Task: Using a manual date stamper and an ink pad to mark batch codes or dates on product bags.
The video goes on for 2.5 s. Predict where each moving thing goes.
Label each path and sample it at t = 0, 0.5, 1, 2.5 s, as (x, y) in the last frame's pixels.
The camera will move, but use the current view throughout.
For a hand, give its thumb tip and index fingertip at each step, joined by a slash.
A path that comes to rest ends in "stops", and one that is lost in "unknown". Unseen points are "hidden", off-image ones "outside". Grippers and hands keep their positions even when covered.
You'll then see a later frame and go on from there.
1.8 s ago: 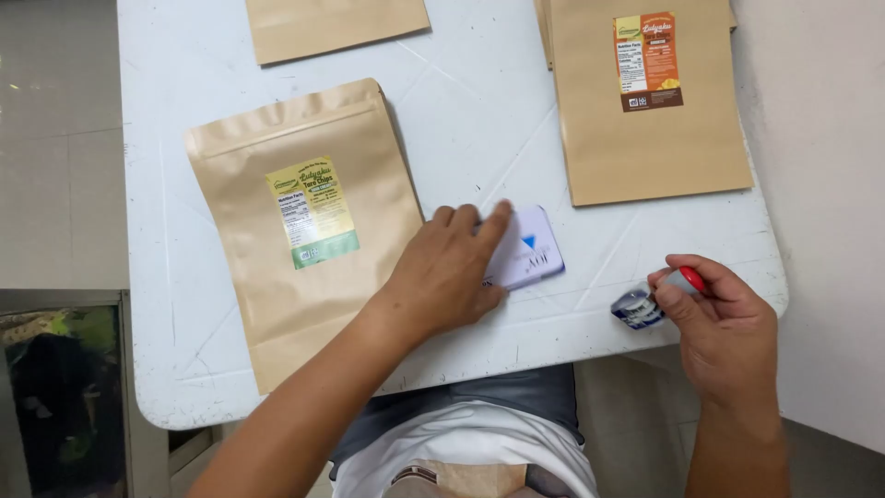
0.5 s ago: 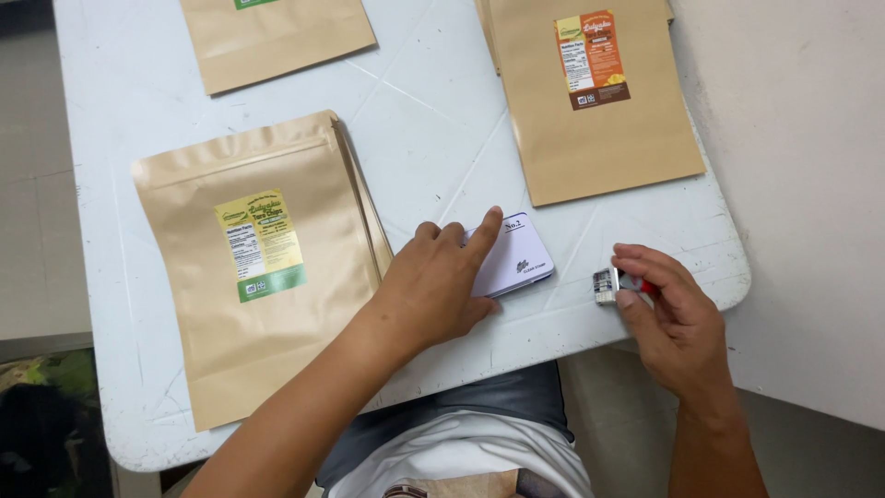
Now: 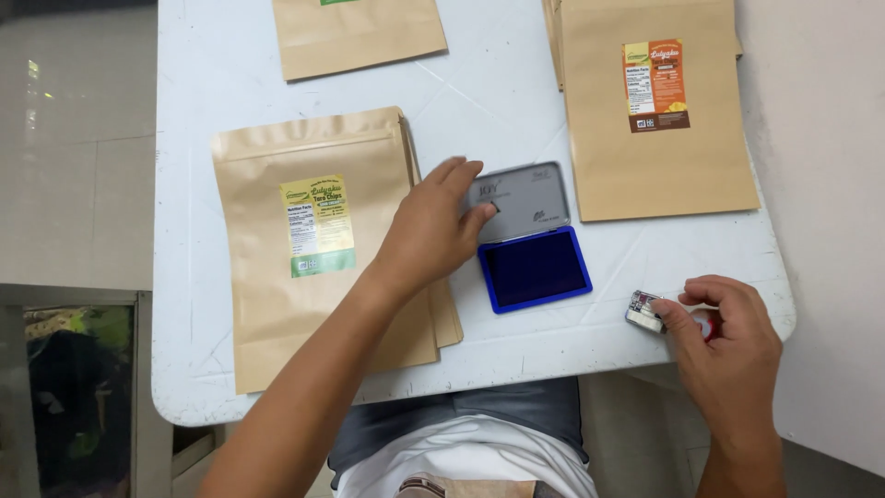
metal date stamper with red handle: (664, 317) (542, 277) (559, 266) (577, 275)
left hand: (489, 208)/(478, 165) (425, 247)/(421, 217) (326, 283)/(327, 264) (559, 283)/(590, 260)
right hand: (661, 301)/(685, 294) (522, 283)/(525, 257) (551, 283)/(563, 248) (800, 263)/(821, 223)

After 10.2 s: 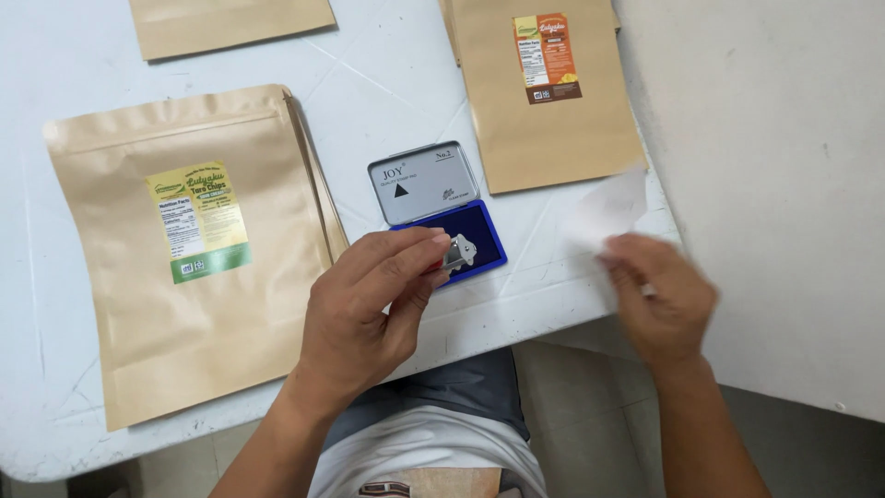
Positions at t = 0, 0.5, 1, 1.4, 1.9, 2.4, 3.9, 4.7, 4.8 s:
metal date stamper with red handle: (451, 253) (506, 272) (456, 234) (612, 189) (580, 206) (570, 213) (655, 189) stops
small white paper slip: (608, 210) (554, 230) (554, 230) (551, 239) (560, 232) (549, 231) (564, 230) stops
left hand: (435, 269)/(445, 248) (508, 290)/(498, 274) (481, 303)/(475, 298) (577, 337)/(578, 302) (560, 328)/(566, 272) (549, 316)/(565, 272) (567, 317)/(570, 271) (557, 308)/(569, 272) (557, 308)/(570, 272)
right hand: (605, 259)/(608, 248) (507, 296)/(515, 244) (464, 234)/(463, 196) (608, 200)/(634, 160) (583, 213)/(597, 178) (572, 219)/(584, 186) (676, 181)/(679, 167) stops

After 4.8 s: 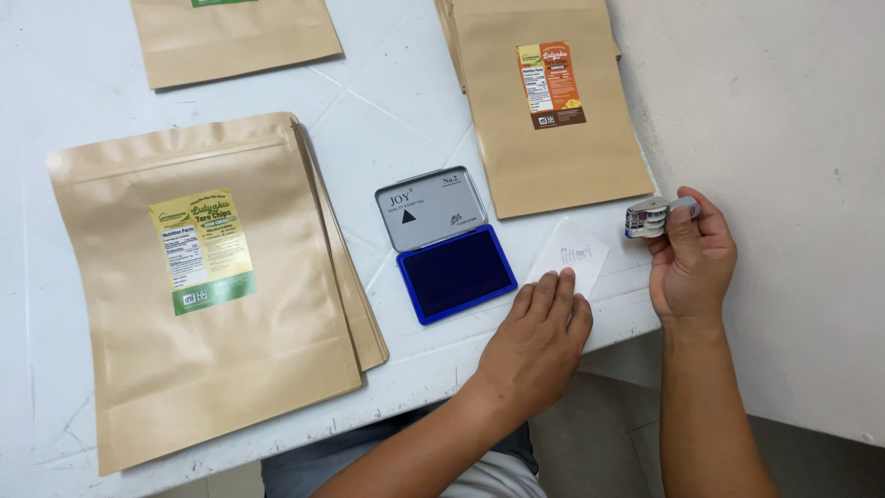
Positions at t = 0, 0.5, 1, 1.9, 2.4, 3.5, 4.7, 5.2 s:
metal date stamper with red handle: (657, 216) (657, 216) (655, 216) (657, 216) (655, 218) (657, 219) (657, 218) (487, 152)
small white paper slip: (570, 260) (572, 262) (580, 284) (598, 308) (599, 281) (599, 282) (600, 275) (546, 284)
left hand: (567, 337)/(579, 300) (567, 337)/(580, 305) (568, 343)/(580, 325) (578, 355)/(595, 336) (577, 347)/(608, 313) (576, 347)/(608, 312) (611, 381)/(618, 324) (409, 247)/(374, 156)
right hand: (680, 208)/(682, 192) (679, 206)/(681, 191) (677, 209)/(680, 193) (678, 208)/(682, 193) (678, 210)/(682, 192) (678, 210)/(683, 192) (679, 213)/(683, 195) (521, 164)/(531, 128)

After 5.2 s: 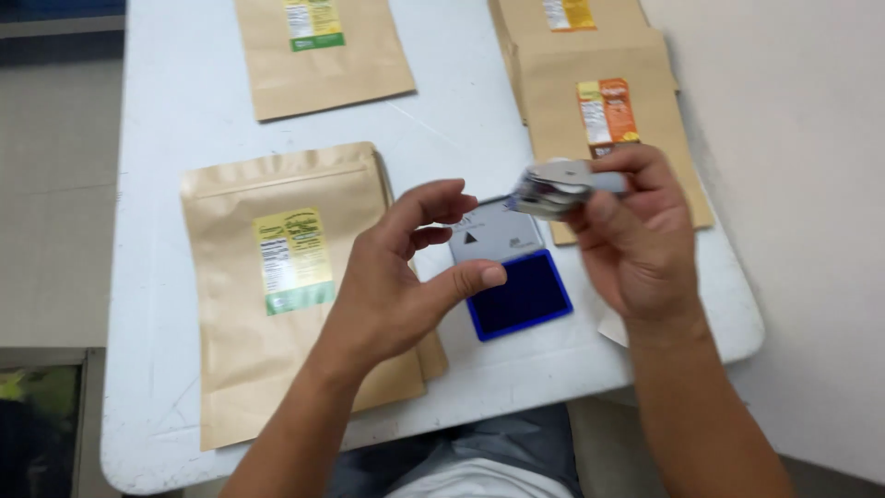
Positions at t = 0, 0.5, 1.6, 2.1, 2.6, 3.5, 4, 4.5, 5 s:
metal date stamper with red handle: (567, 188) (411, 175) (404, 208) (407, 216) (401, 210) (402, 209) (412, 213) (402, 210) (402, 208)
left hand: (499, 270)/(468, 190) (395, 208)/(385, 173) (405, 228)/(388, 187) (408, 235)/(394, 196) (404, 231)/(386, 193) (412, 229)/(390, 186) (408, 230)/(393, 191) (406, 229)/(389, 190) (404, 227)/(385, 191)
right hand: (601, 200)/(609, 167) (416, 216)/(438, 178) (416, 229)/(409, 196) (410, 227)/(405, 196) (413, 223)/(413, 190) (406, 224)/(389, 186) (416, 228)/(403, 196) (406, 226)/(391, 194) (410, 224)/(396, 192)

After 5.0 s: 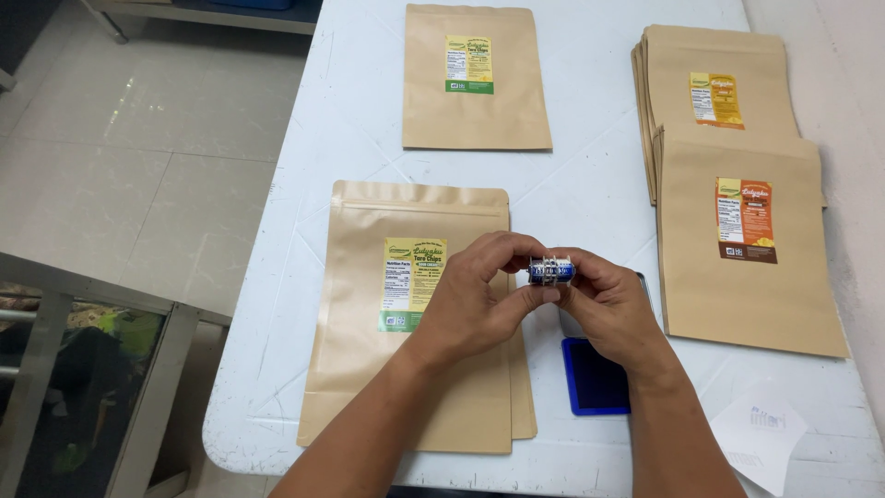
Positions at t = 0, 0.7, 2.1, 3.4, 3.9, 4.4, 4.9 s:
metal date stamper with red handle: (550, 271) (550, 278) (551, 281) (547, 270) (544, 266) (546, 270) (826, 340)
right hand: (545, 285)/(538, 251) (540, 288)/(534, 249) (541, 295)/(535, 258) (542, 287)/(534, 256) (541, 288)/(531, 261) (581, 269)/(546, 249) (840, 355)/(873, 311)

